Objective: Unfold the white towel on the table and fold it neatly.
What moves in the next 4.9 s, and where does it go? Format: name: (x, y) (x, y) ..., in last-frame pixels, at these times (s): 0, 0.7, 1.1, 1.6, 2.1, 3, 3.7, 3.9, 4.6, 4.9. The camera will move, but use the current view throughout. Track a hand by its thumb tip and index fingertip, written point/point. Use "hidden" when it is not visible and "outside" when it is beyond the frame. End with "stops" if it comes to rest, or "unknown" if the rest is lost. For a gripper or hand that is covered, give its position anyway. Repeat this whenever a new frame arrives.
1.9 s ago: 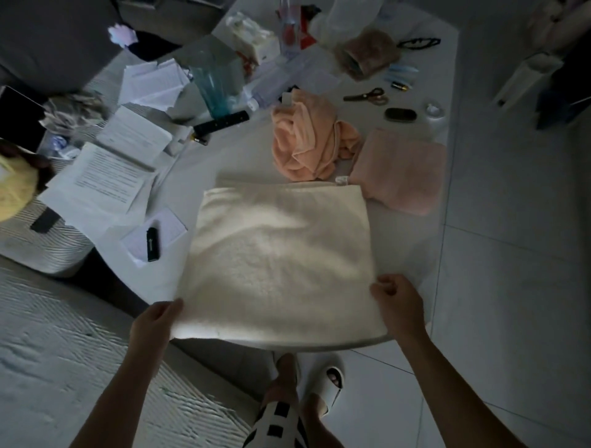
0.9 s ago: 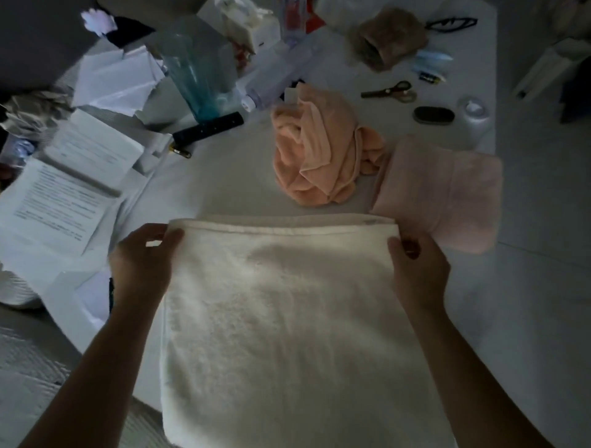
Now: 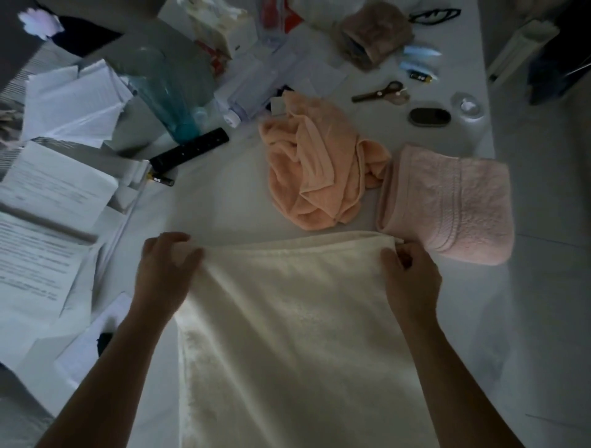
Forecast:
cream-white towel: (300, 351) (279, 340) (278, 348) (285, 342) (290, 345) (299, 357) (299, 354) (298, 358) (299, 356) (295, 353)
left hand: (199, 250)/(190, 241) (159, 231)/(163, 234) (245, 268)/(239, 238) (238, 281)/(218, 239) (259, 296)/(231, 254) (286, 381)/(255, 332) (291, 362)/(266, 316) (290, 356)/(260, 314) (240, 312)/(208, 276) (217, 262)/(214, 245)
right hand: (387, 252)/(390, 254) (364, 221)/(366, 226) (292, 270)/(308, 227) (306, 267)/(315, 225) (322, 287)/(339, 240) (358, 366)/(367, 312) (371, 337)/(387, 289) (323, 373)/(328, 316) (341, 372)/(353, 316) (340, 279)/(338, 245)

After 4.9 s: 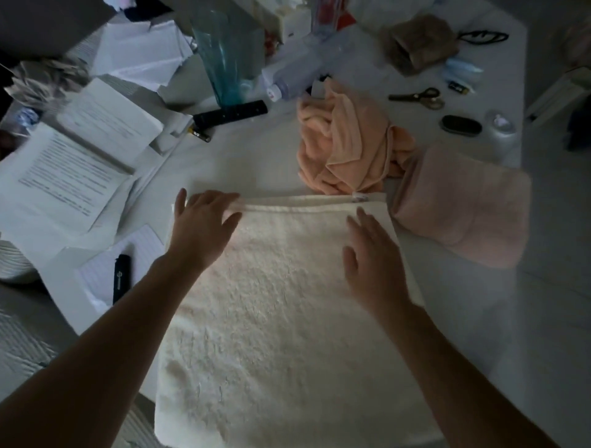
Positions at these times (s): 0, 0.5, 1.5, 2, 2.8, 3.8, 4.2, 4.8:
cream-white towel: (291, 314) (290, 307) (288, 296) (301, 305) (303, 332) (288, 260) (287, 268) (284, 267)
left hand: (237, 213)/(237, 199) (242, 190)/(240, 190) (299, 297)/(286, 254) (205, 390)/(186, 338) (137, 445)/(146, 420) (231, 226)/(233, 196) (241, 262)/(230, 219) (224, 253)/(212, 212)
right hand: (348, 250)/(352, 218) (354, 197)/(355, 193) (396, 338)/(419, 294) (368, 356)/(383, 305) (477, 402)/(472, 400) (340, 238)/(362, 208) (326, 257)/(345, 220) (377, 278)/(404, 248)

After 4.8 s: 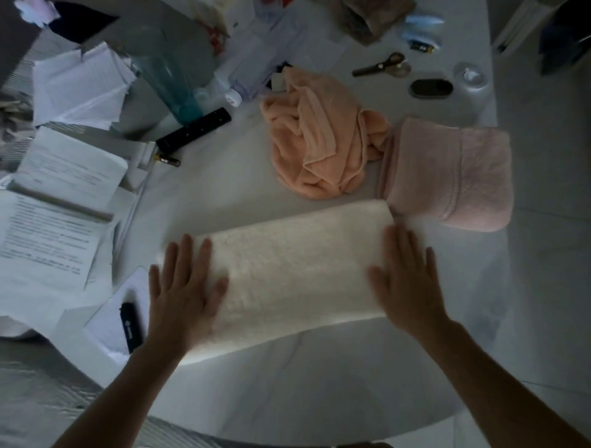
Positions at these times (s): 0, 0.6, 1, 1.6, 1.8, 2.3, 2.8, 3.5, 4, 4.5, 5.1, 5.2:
cream-white towel: (284, 279) (288, 302) (340, 344) (350, 345) (350, 345) (423, 410) (409, 383) (377, 329) (376, 335) (374, 326) stops
left hand: (223, 279)/(201, 240) (219, 376)/(164, 348) (280, 440)/(273, 434) outside/(290, 441) outside/(297, 447) outside (361, 421)/(336, 376) (358, 362)/(354, 346) (363, 364)/(358, 339) (358, 311)/(353, 312) (361, 324)/(346, 327) (356, 312)/(340, 320)
right hand: (376, 268)/(397, 232) (386, 235)/(387, 220) (368, 356)/(359, 308) outside/(378, 430) outside/(379, 434) outside/(484, 433) outside/(481, 418) (440, 315)/(426, 305) (432, 373)/(424, 327) (425, 312)/(419, 312) (417, 299)/(427, 313) (417, 295)/(424, 307)

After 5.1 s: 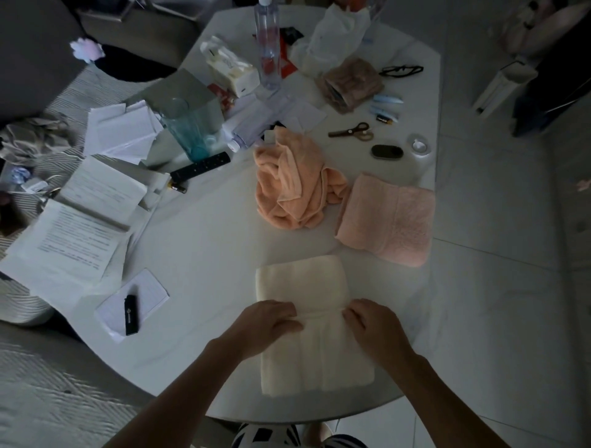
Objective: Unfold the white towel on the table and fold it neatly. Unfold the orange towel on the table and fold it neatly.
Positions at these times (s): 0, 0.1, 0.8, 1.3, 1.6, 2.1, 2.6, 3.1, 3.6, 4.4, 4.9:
cream-white towel: (312, 327) (311, 324) (303, 305) (302, 305) (305, 311) (306, 320) (307, 321) (299, 324) (301, 321) (398, 198) (402, 205)
left hand: (301, 324)/(290, 326) (297, 314)/(286, 320) (281, 258)/(283, 259) (263, 277)/(252, 272) (267, 343)/(266, 336) (269, 335)/(271, 345) (266, 288)/(265, 300) (271, 296)/(253, 277) (269, 308)/(246, 286) (363, 187)/(341, 174) (315, 184)/(287, 153)
right hand: (346, 310)/(352, 322) (344, 307)/(349, 316) (335, 260)/(338, 254) (339, 288)/(353, 284) (339, 332)/(347, 324) (347, 321)/(351, 340) (333, 277)/(336, 282) (316, 294)/(331, 264) (331, 299)/(352, 279) (430, 198)/(429, 202) (406, 229)/(421, 197)

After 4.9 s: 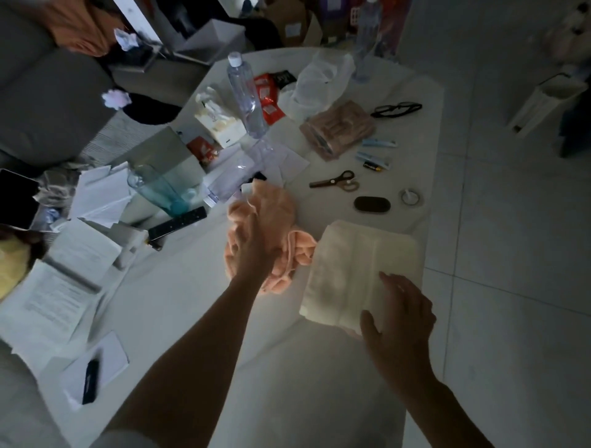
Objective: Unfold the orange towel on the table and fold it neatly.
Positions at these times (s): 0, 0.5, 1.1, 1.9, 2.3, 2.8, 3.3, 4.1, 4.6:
orange towel: (266, 236) (214, 358) (195, 369) (207, 382) (194, 384) (187, 373) (137, 395) (123, 404) (119, 391)
left hand: (280, 247)/(251, 215) (209, 392)/(203, 358) (135, 389)/(143, 376) (181, 389)/(191, 380) (103, 382)/(111, 389) (101, 391)/(94, 380) outside outside outside
right hand: (365, 316)/(382, 279) (228, 334)/(230, 335) (221, 386)/(214, 372) (195, 401)/(228, 375) (262, 371)/(257, 393) (272, 306)/(276, 300) (184, 242)/(189, 227) (226, 357)/(234, 364) (232, 301)/(220, 285)

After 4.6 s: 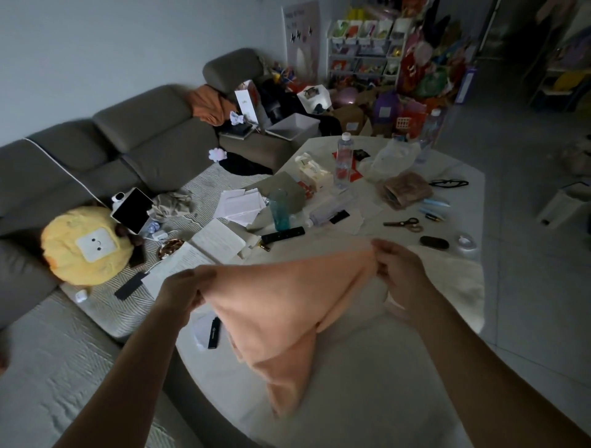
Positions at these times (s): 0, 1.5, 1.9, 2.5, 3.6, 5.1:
orange towel: (284, 309) (320, 348) (319, 341) (317, 331) (297, 322) (299, 339)
left hand: (214, 275)/(211, 274) (259, 342)/(248, 329) unknown

